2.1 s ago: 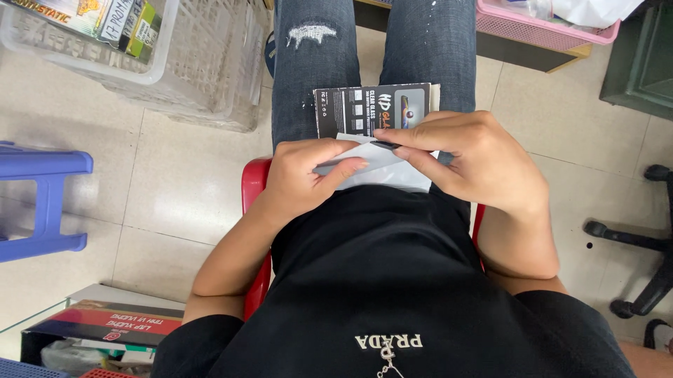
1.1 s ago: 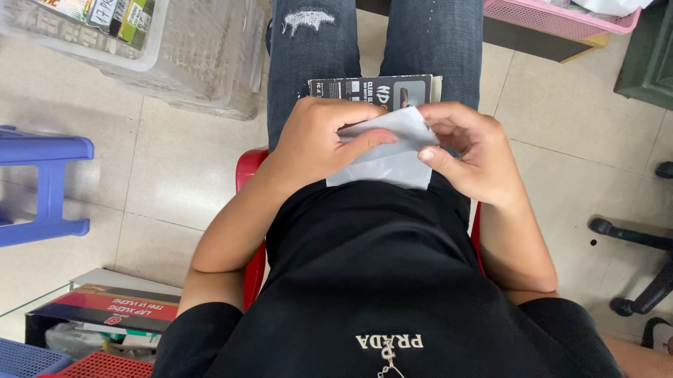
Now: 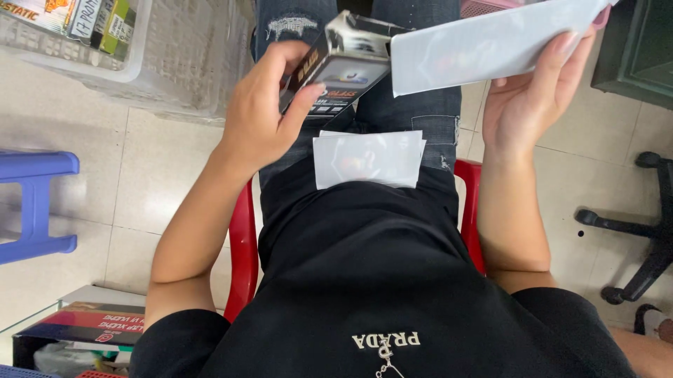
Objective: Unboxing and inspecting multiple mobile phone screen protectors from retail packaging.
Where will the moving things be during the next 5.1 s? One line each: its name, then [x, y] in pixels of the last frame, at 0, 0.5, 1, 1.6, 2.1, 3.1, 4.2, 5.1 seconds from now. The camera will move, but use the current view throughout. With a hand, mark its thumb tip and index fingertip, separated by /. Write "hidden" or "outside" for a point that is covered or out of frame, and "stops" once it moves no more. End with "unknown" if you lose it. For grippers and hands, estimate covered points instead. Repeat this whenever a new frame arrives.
black HD Glass cardboard box: [336, 71] [315, 116] [310, 140] [305, 143] [295, 137] [311, 140] [314, 120] [301, 134]
white sleeve with screen protector: [494, 44] [473, 93] [453, 133] [412, 163] [310, 163] hidden hidden hidden
left hand: [320, 84]/[308, 55] [294, 140]/[313, 125] [301, 171]/[311, 161] [294, 172]/[283, 173] [297, 164]/[284, 162] [288, 151]/[308, 145] [307, 128]/[302, 121] [311, 165]/[284, 154]
right hand: [568, 42]/[551, 29] [563, 93]/[572, 66] [529, 124]/[533, 100] [488, 162]/[505, 134] [334, 173]/[318, 149] [326, 154]/[334, 123] [348, 137]/[362, 121] [331, 159]/[329, 141]

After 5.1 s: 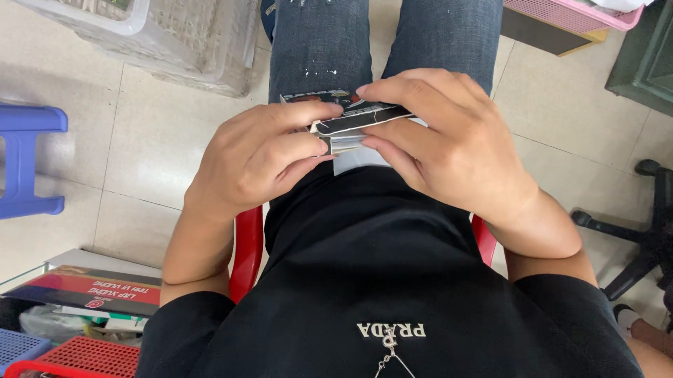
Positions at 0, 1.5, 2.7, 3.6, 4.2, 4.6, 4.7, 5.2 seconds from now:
black HD Glass cardboard box: [342, 118] [349, 123] [327, 79] [335, 93] stops
white paper sleeve: [360, 161] [360, 161] [388, 151] [403, 172] [368, 153] [362, 161] [361, 168] [366, 177]
left hand: [341, 152]/[318, 138] [328, 139]/[325, 128] [332, 37]/[336, 27] [359, 229]/[415, 175] [366, 196]/[410, 153] [338, 199]/[388, 148] [335, 203]/[383, 157] [344, 213]/[391, 179]
right hand: [364, 148]/[367, 127] [347, 140]/[368, 125] [407, 156]/[418, 122] [426, 159]/[434, 132] [385, 105]/[400, 82] [415, 148]/[421, 135] [418, 155]/[417, 145] [418, 169]/[428, 158]

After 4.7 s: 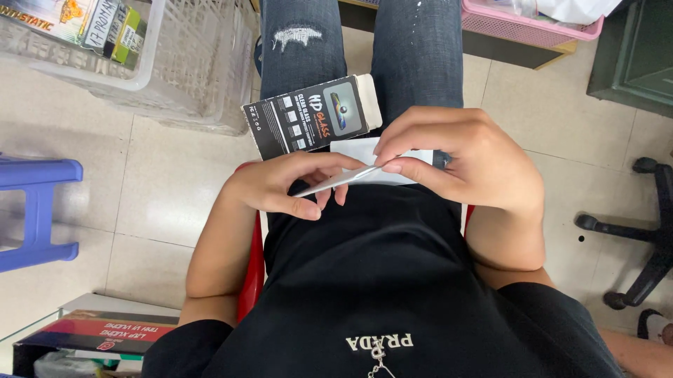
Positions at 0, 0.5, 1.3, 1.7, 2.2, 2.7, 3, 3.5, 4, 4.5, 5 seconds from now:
white paper sleeve: [339, 180] [346, 188] [342, 186] [339, 184] [340, 132] [294, 116] [277, 105] [303, 104] [315, 108] [329, 121] [368, 157]
HD Glass screen protector with orange gorilla: hidden hidden hidden [390, 149] [446, 145] [332, 122] [320, 115] [340, 116] [348, 126] [389, 87] [533, 86]
left hand: [319, 214]/[364, 169] [330, 224]/[375, 189] [327, 219]/[374, 186] [324, 217]/[373, 180] [323, 149]/[380, 137] [287, 120]/[367, 125] [276, 109]/[344, 93] [302, 113]/[355, 118] [312, 123]/[373, 120] [324, 143]/[348, 149] [358, 154]/[358, 137]
right hand: [387, 163]/[384, 155] [390, 176]/[398, 165] [390, 170]/[391, 161] [417, 137]/[421, 129] [521, 48]/[527, 32] [378, 155]/[362, 89] [343, 235]/[304, 189] [376, 207]/[328, 147] [407, 110]/[374, 50] [432, 45]/[439, 18] [647, 78]/[603, 65]

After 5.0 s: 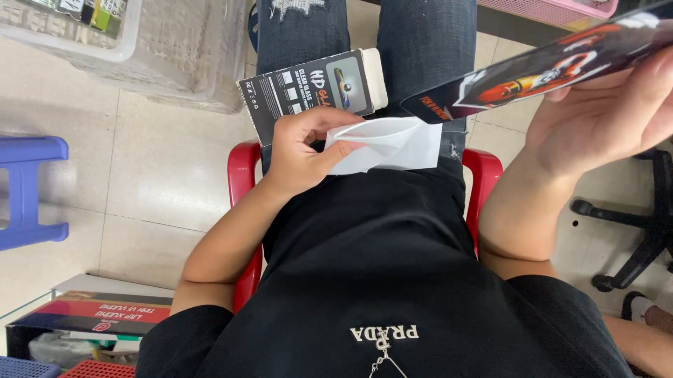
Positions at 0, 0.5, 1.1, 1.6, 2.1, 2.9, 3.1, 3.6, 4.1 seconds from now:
black HD Glass cardboard box: [312, 90] [312, 90] [312, 90] [312, 90] [312, 90] [299, 105] [301, 85] [305, 76] [319, 105]
white paper sleeve: [368, 144] [368, 154] [365, 132] [365, 133] [373, 124] [436, 41] [432, 35] [471, 83] [410, 126]
HD Glass screen protector with orange gorilla: [547, 68] [494, 89] [403, 100] [395, 116] hidden hidden hidden hidden hidden
left hand: [357, 141]/[357, 123] [360, 147]/[364, 115] [347, 134]/[347, 121] [351, 137]/[349, 125] [360, 140]/[359, 119] [297, 96]/[279, 52] [298, 85]/[288, 50] [291, 100]/[260, 68] [301, 131]/[311, 124]
right hand: outside/[625, 47] [559, 88]/[627, 44] [412, 116]/[427, 86] [418, 120]/[406, 103] [395, 129]/[390, 98] [492, 32]/[494, 16] [485, 22]/[496, 15] [546, 82]/[571, 59] [502, 143]/[514, 103]

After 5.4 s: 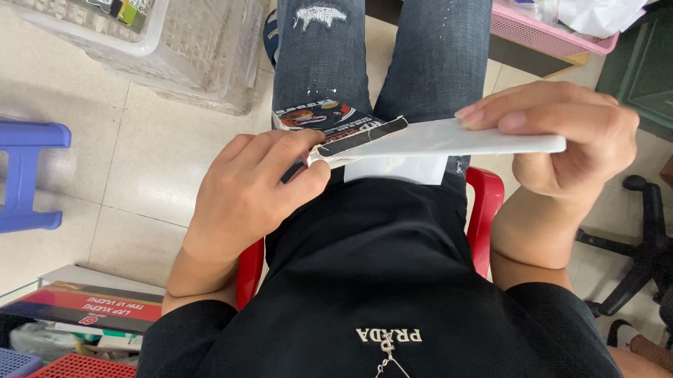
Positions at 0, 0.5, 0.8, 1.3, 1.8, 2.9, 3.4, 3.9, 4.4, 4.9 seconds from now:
black HD Glass cardboard box: [336, 130] [348, 123] [338, 127] [332, 125] [347, 118] [330, 92] [344, 109] [348, 113] stops
white paper sleeve: [442, 140] [348, 148] [344, 148] hidden hidden hidden hidden hidden hidden hidden
white paper sleeve: [394, 169] [394, 169] [394, 169] [394, 169] [394, 169] [389, 158] [403, 155] [388, 103] [382, 203] [388, 199]
left hand: [310, 168]/[319, 163] [332, 164]/[315, 153] [333, 158]/[310, 146] [323, 154]/[317, 143] [320, 131]/[325, 122] [334, 68]/[327, 50] [345, 99]/[363, 90] [341, 139]/[355, 129] [365, 218]/[382, 193] [389, 216]/[412, 194]
right hand: [516, 120]/[522, 107] [378, 144]/[364, 117] [364, 129]/[359, 108] [349, 148]/[347, 124] [353, 137]/[339, 109] [386, 157]/[403, 139] [417, 149]/[429, 138] [469, 92]/[484, 52] [424, 198]/[419, 160] [411, 219]/[420, 189]

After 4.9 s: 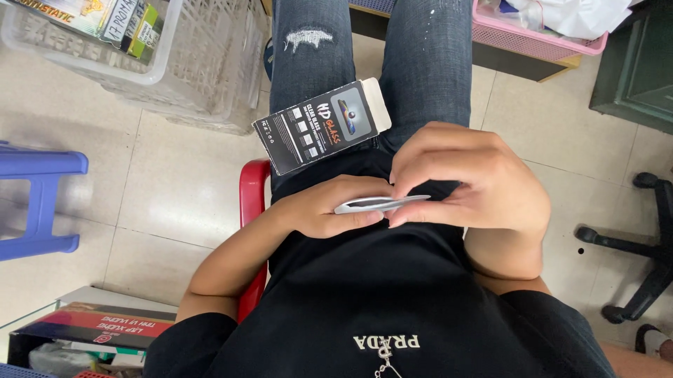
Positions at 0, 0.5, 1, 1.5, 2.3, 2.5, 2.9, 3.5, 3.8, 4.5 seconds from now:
white paper sleeve: [379, 204] [368, 205] [376, 196] [381, 204] [352, 165] [332, 159] [308, 129] [305, 130] [295, 131] [316, 143]
black and gold Super Glass screen protector: hidden hidden hidden [406, 202] [525, 139] [378, 181] [352, 159] [348, 156] [340, 152] [353, 170]
left hand: [379, 220]/[402, 198] [384, 218]/[401, 197] [382, 218]/[393, 198] [378, 223]/[397, 190] [334, 175]/[393, 171] [319, 165]/[389, 155] [298, 144]/[372, 147] [304, 137]/[370, 145] [293, 136]/[366, 138] [303, 152]/[378, 167]
right hand: [394, 222]/[399, 192] [394, 231]/[391, 197] [404, 182]/[394, 179] [411, 220]/[400, 198] [612, 96]/[595, 85] [396, 132]/[393, 118] [357, 202]/[345, 142] [348, 271]/[312, 222] [354, 266]/[318, 216] [384, 254]/[336, 156]

